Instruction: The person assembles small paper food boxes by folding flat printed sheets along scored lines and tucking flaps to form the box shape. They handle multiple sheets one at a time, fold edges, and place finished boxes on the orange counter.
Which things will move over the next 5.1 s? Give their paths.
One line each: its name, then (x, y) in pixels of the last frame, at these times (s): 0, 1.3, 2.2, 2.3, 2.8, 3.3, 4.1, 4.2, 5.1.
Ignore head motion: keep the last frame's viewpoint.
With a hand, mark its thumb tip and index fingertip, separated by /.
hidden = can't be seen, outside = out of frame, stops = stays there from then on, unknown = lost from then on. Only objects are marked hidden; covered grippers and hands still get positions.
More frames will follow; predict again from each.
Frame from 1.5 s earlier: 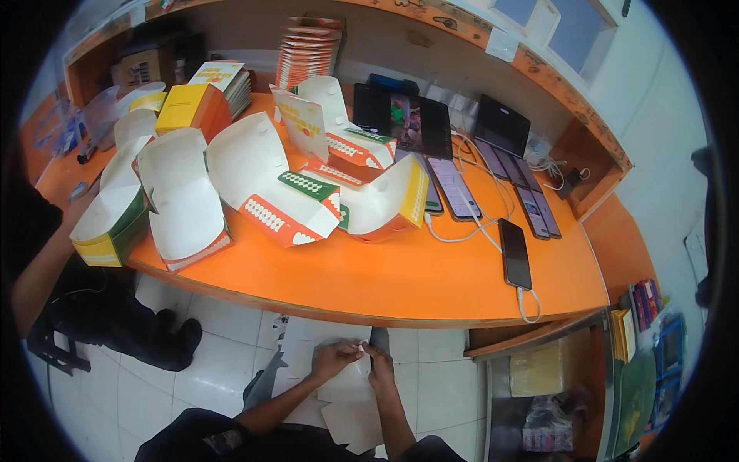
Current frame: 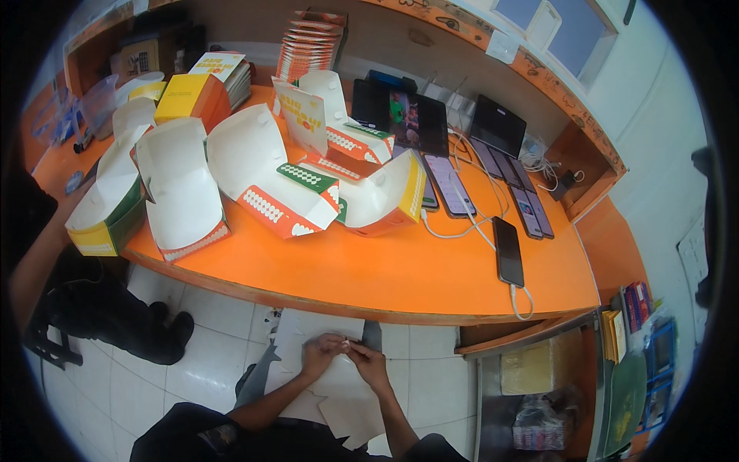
printed paper food box blank, white inside: (348, 393) (350, 381) (350, 358) (354, 358) (357, 369) stops
left hand: (343, 346)/(342, 342) (339, 341)/(336, 329) (332, 336)/(326, 348) (334, 336)/(327, 349) (337, 343)/(328, 343) (338, 349)/(334, 345) (337, 350)/(333, 342) (337, 351)/(333, 342) (338, 357)/(332, 351)
right hand: (347, 348)/(347, 343) (367, 338)/(372, 339) (326, 359)/(335, 338) (332, 357)/(339, 341) (347, 351)/(344, 353) (346, 352)/(343, 349) (341, 352)/(340, 348) stops

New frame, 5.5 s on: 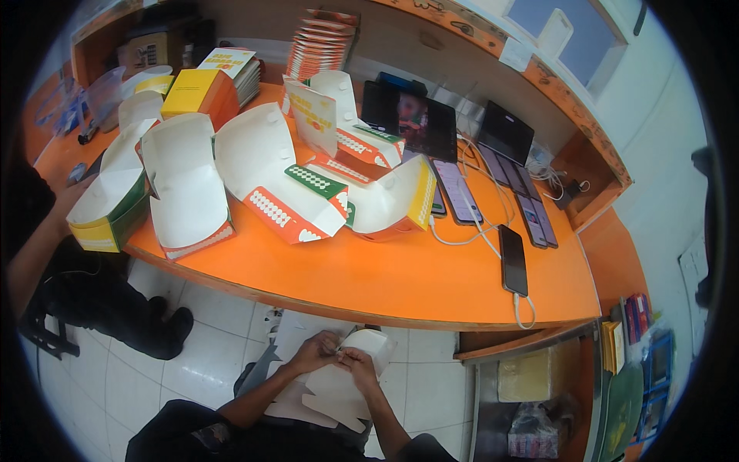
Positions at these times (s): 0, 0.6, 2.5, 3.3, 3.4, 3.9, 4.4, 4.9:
printed paper food box blank, white inside: (344, 379) (345, 381) (346, 378) (336, 381) (336, 381) (330, 384) (336, 382) (338, 382)
left hand: (340, 357)/(335, 342) (337, 357)/(333, 345) (338, 354)/(333, 346) (330, 352)/(328, 340) (331, 352)/(329, 341) (353, 384)/(348, 359) (359, 393)/(359, 374) (355, 381)/(353, 378)
right hand: (341, 356)/(338, 353) (481, 247)/(473, 244) unknown

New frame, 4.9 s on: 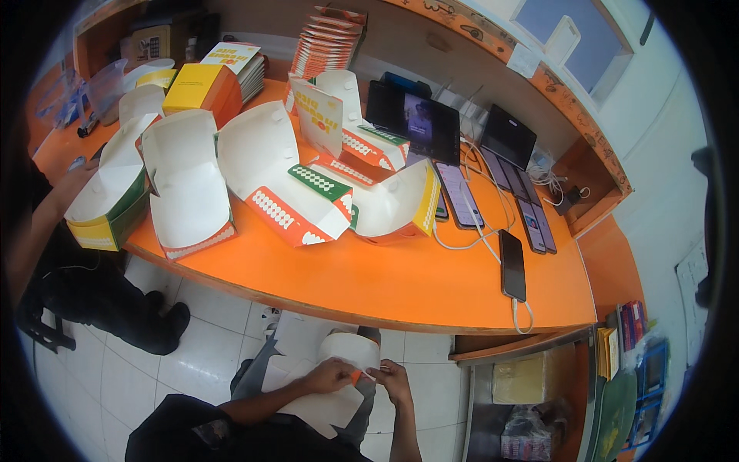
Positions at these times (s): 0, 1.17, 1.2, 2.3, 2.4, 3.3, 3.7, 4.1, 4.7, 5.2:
printed paper food box blank, white inside: (335, 381) (333, 385) (333, 384) (325, 378) (325, 378) (356, 358) (345, 356) (339, 357) (345, 358) (361, 356)
left hand: (352, 380)/(350, 378) (352, 383)/(352, 378) (352, 383)/(352, 378) (350, 372)/(350, 368) (349, 371)/(351, 366) (324, 350)/(320, 345) (316, 350)/(323, 341) (315, 340)/(317, 332) (327, 351)/(321, 352) (330, 357)/(325, 356)
right hand: (368, 370)/(371, 368) (368, 372)/(369, 372) (366, 374)/(367, 374) (353, 373)/(356, 367) (352, 373)/(358, 365) (373, 365)/(387, 358) (320, 377)/(333, 359) (328, 358)/(330, 358) (335, 360)/(335, 366) (335, 359)/(329, 359)

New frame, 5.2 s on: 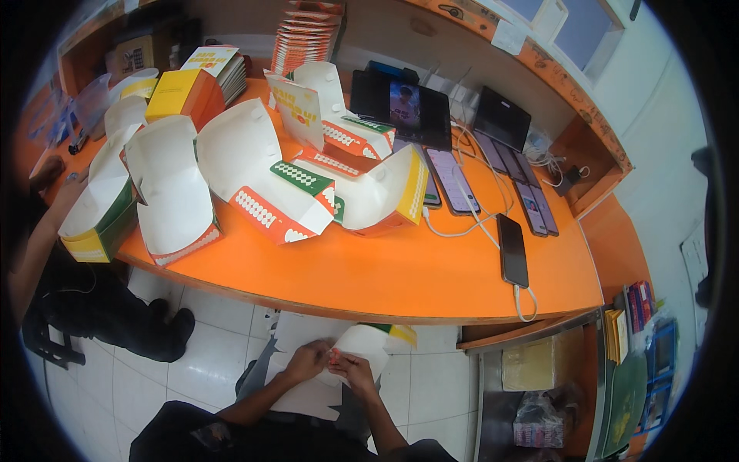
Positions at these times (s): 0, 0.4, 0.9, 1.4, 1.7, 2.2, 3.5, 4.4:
printed paper food box blank, white inside: (364, 351) (367, 350) (367, 350) (369, 350) (370, 350) (370, 360) (360, 397) (352, 346)
left hand: (332, 353)/(328, 353) (330, 356)/(328, 352) (329, 359)/(327, 354) (328, 352)/(327, 350) (330, 356)/(329, 354) (330, 355)/(324, 349) (341, 395)/(343, 388) (310, 347)/(320, 338)
right hand: (338, 355)/(332, 356) (335, 358)/(332, 354) (335, 357)/(333, 355) (337, 354)/(334, 349) (336, 355)/(333, 350) (347, 383)/(335, 362) (456, 201)/(459, 185) (327, 384)/(326, 367)

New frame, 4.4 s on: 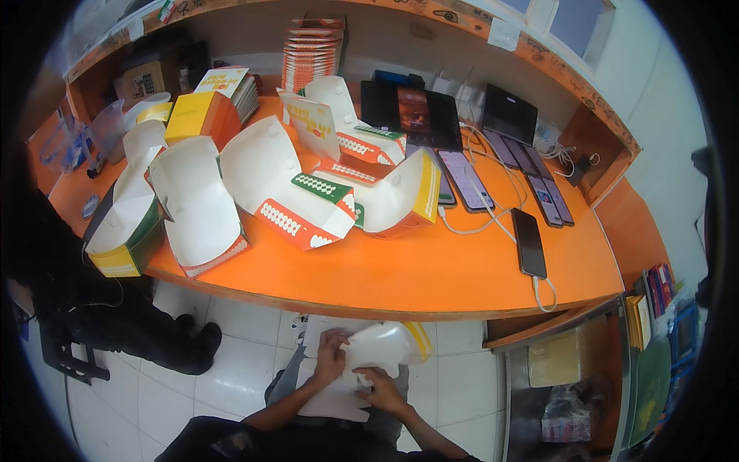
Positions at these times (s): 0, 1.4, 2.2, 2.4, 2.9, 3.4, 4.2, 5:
printed paper food box blank, white inside: (379, 349) (388, 345) (360, 343) (342, 342) (346, 341) (344, 340) (338, 335) (339, 334)
left hand: (338, 352)/(347, 343) (367, 368)/(367, 365) (364, 363)/(357, 361) (362, 361)/(356, 360) (363, 366)/(362, 354) stops
right hand: (356, 387)/(355, 370) (377, 368)/(385, 359) (376, 354)/(379, 359) (372, 364)/(375, 367) (367, 366)/(369, 367) (369, 361)/(369, 365) stops

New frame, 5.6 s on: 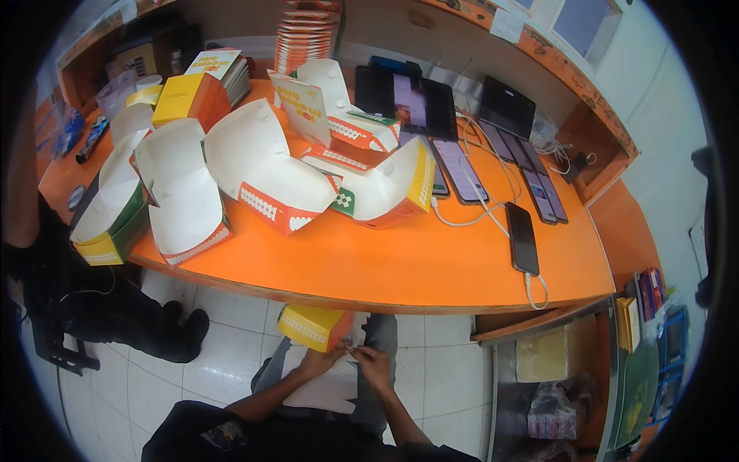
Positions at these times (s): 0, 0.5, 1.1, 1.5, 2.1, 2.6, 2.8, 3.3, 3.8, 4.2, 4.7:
printed paper food box blank, white inside: (320, 329) (335, 321) (345, 324) (345, 324) (350, 324) (346, 327) (343, 326) (351, 327) (359, 330) (349, 331) (349, 331)
left hand: (347, 349)/(345, 345) (344, 345)/(344, 341) (343, 346)/(345, 340) (345, 347)/(346, 341) (342, 343)/(343, 332) (342, 345)/(342, 338) (344, 344)/(344, 336) (346, 347)/(348, 340) (346, 344)/(337, 338) (346, 346)/(332, 340) (344, 346)/(331, 341)
right hand: (351, 352)/(352, 349) (345, 353)/(348, 343) (348, 346)/(349, 347) (349, 345)/(350, 344) (346, 334)/(361, 326) (347, 341)/(357, 333) (345, 344)/(357, 333) (365, 340)/(366, 336) (379, 339)/(370, 344) (363, 339)/(365, 338) (370, 332)/(370, 330)

